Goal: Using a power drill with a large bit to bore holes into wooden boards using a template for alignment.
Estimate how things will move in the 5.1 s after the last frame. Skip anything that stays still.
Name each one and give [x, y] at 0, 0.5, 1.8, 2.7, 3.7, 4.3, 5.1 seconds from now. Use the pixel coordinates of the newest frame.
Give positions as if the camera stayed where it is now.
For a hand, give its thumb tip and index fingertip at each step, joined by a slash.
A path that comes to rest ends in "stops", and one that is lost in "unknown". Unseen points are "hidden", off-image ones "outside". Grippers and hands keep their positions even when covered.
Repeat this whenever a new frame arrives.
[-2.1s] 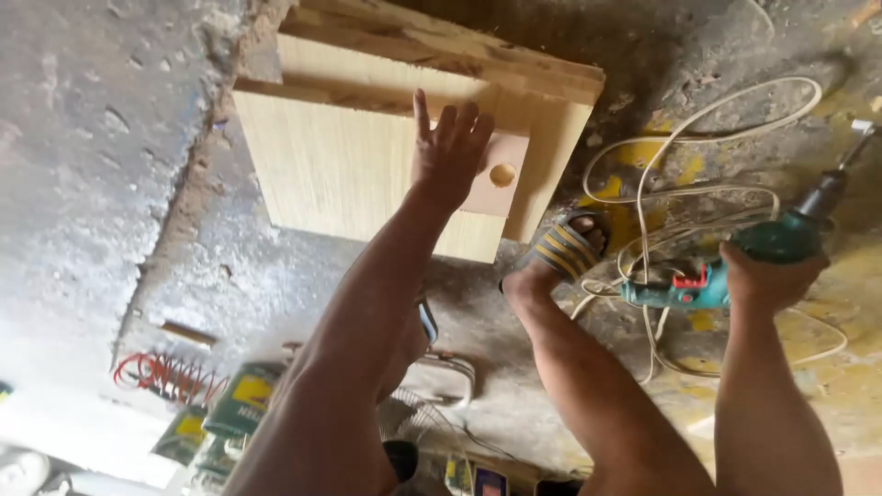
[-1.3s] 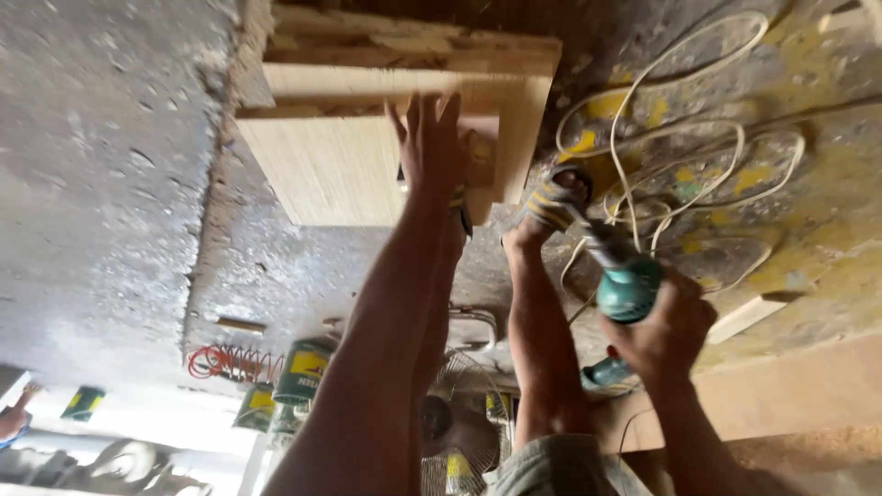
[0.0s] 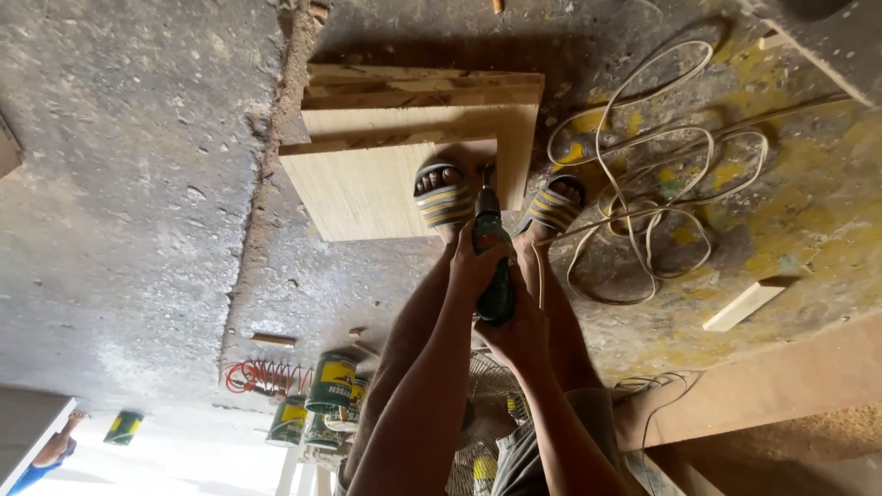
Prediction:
green corded power drill: [492, 269] [492, 257] [488, 252] [490, 252] [489, 248] [490, 248] [503, 399]
left hand: [514, 246]/[476, 219] [513, 228]/[481, 217] [519, 227]/[487, 238] [513, 228]/[485, 237] [512, 222]/[490, 234] [510, 222]/[491, 233] [503, 324]/[497, 327]
right hand: [479, 321]/[510, 261] [469, 295]/[510, 231] [467, 296]/[506, 234] [467, 288]/[508, 230] [467, 293]/[504, 234] [470, 292]/[505, 233] [521, 466]/[525, 421]

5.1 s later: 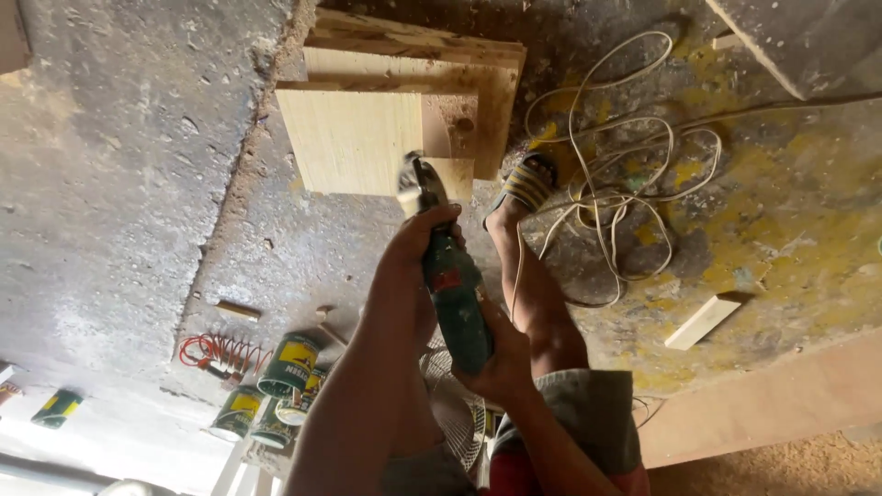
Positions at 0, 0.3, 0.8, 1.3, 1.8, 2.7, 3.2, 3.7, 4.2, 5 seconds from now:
green corded power drill: [452, 287] [470, 302] [471, 216] [460, 184] [460, 184] [463, 166] [461, 161] stops
left hand: [461, 211]/[456, 220] [482, 228]/[473, 240] [494, 194]/[459, 183] [481, 160]/[458, 155] [482, 156]/[461, 162] [491, 136]/[464, 168] [489, 129]/[465, 163] [486, 128]/[467, 162] [485, 125]/[467, 159] [484, 133]/[474, 163]
right hand: [461, 360]/[470, 309] [471, 367]/[488, 310] [453, 268]/[490, 205] [439, 221]/[477, 170] [443, 228]/[480, 180] [442, 202]/[480, 157] [442, 193]/[479, 149] [443, 196]/[481, 152] [449, 195]/[482, 151] [442, 192]/[476, 146]

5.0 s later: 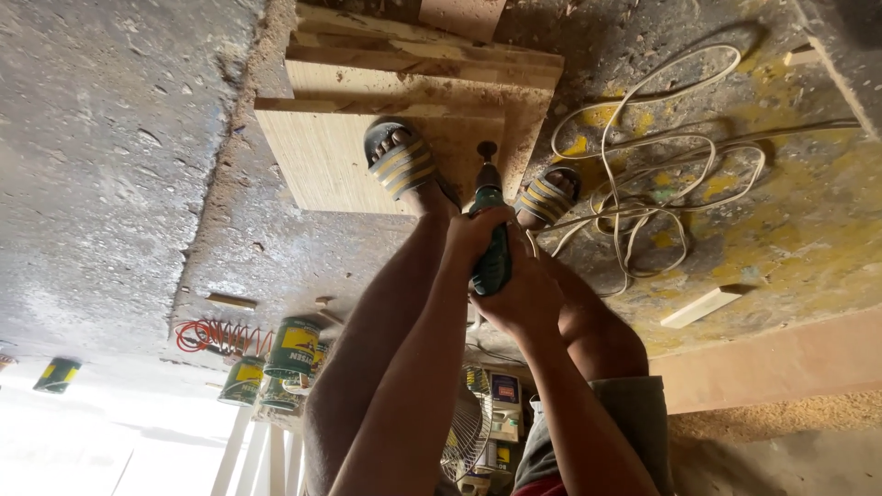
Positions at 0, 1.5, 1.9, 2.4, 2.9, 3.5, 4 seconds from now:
green corded power drill: [488, 241] [536, 425] [521, 379] [673, 230] [652, 247] [609, 271] [609, 271]
stack of light wooden boards: [393, 132] [393, 132] [393, 132] [393, 132] [413, 125] [413, 166] [361, 165]
left hand: [519, 214]/[500, 228] [511, 352]/[513, 368] [508, 290]/[510, 297] [335, 197]/[284, 194] [313, 110]/[289, 101] [331, 184]/[323, 174] [328, 241]/[327, 235]
right hand: [473, 292]/[507, 224] [559, 413]/[542, 387] [534, 393]/[524, 311] [663, 220]/[730, 212] [677, 201]/[738, 224] [490, 188]/[508, 154] [367, 167]/[363, 97]

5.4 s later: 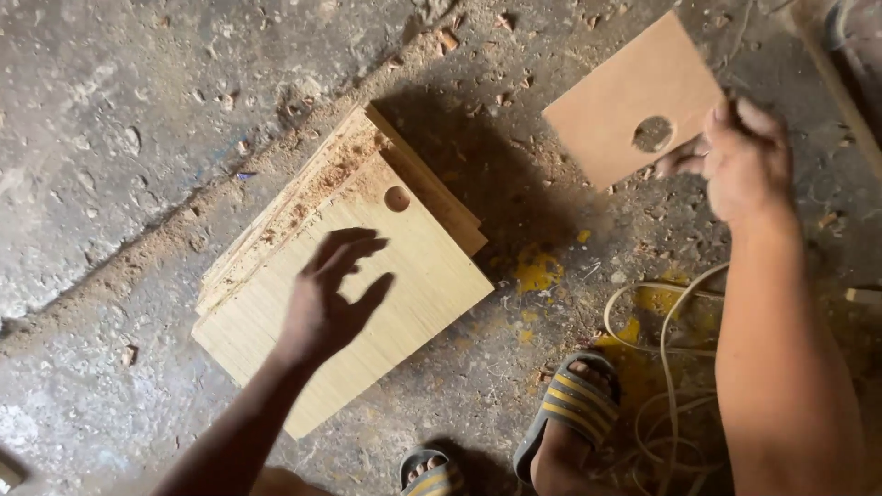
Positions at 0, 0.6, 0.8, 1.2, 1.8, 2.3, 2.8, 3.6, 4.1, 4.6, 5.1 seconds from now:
small wooden template with a round hole: [637, 103] [424, 300] [435, 291] [441, 279] [422, 258] [421, 293] [422, 295] [422, 283] stops
stack of light wooden boards: [347, 278] [347, 278] [347, 278] [347, 278] [337, 272] [334, 281] [329, 274] stops
left hand: [394, 278]/[386, 242] [459, 355]/[396, 289] [470, 347]/[414, 274] [471, 315]/[439, 259] [458, 294]/[418, 237] [451, 321]/[429, 270] [448, 324]/[428, 272] [445, 315]/[418, 261] [457, 318]/[418, 257] [451, 319]/[416, 256] [444, 329]/[414, 265]
right hand: [713, 107]/[690, 119] [480, 306]/[461, 309] [488, 303]/[478, 299] [492, 298]/[487, 285] [456, 281]/[467, 215] [486, 286]/[494, 260] [469, 316]/[467, 313] [468, 299]/[461, 300] [462, 299]/[465, 303] [469, 294]/[474, 307] [464, 303]/[471, 304]

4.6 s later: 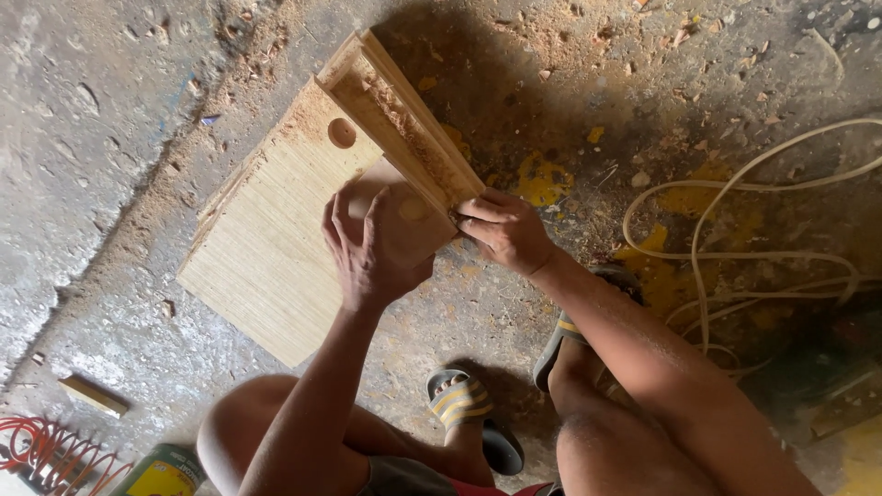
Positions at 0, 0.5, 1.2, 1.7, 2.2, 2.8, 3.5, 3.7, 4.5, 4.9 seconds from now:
green corded power drill: [816, 365] [816, 365] [816, 365] [816, 365] [816, 365] [816, 365] [816, 365] [859, 338] [808, 482] outside
small wooden template with a round hole: [400, 212] [400, 213] [402, 224] [403, 222] [403, 223] [402, 226] [403, 217] [405, 218] [405, 221] [423, 222]
left hand: [440, 248]/[387, 185] [434, 259]/[390, 194] [390, 221]/[395, 165] [388, 212]/[391, 169] [390, 193]/[397, 159] [398, 193]/[402, 164] [398, 187]/[404, 155] [403, 182]/[409, 154] [390, 168]/[402, 149] [397, 171]/[411, 146]
right hand: [459, 218]/[466, 231] [453, 229]/[462, 229] [453, 237]/[462, 225] [450, 234]/[462, 226] [451, 231]/[464, 227] [453, 224]/[453, 218] [799, 287]/outside [796, 331]/outside outside outside/[839, 457]

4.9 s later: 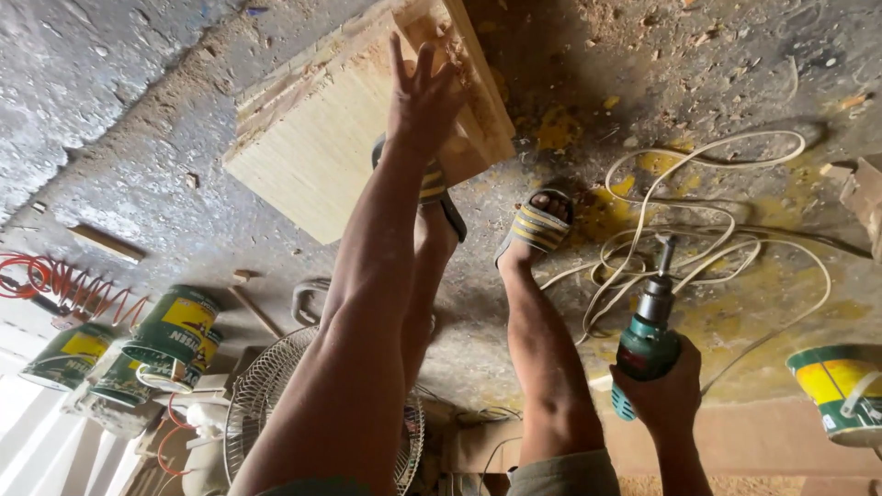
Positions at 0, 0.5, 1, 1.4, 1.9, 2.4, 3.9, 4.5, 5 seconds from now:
green corded power drill: [645, 351] [484, 289] [452, 272] [457, 269] [444, 252] stops
small wooden template with a round hole: [458, 152] [438, 143] stops
left hand: [446, 108]/[464, 92] [502, 266]/[485, 237] [470, 224]/[446, 204] [471, 220]/[448, 205] [477, 226]/[446, 232] stops
right hand: [613, 371]/[674, 335] [461, 328]/[508, 246] [426, 347]/[478, 246] [438, 339]/[484, 251] [395, 304]/[460, 221] [392, 301]/[454, 222] [400, 309]/[462, 225] [399, 310]/[459, 229] [402, 314]/[462, 235]

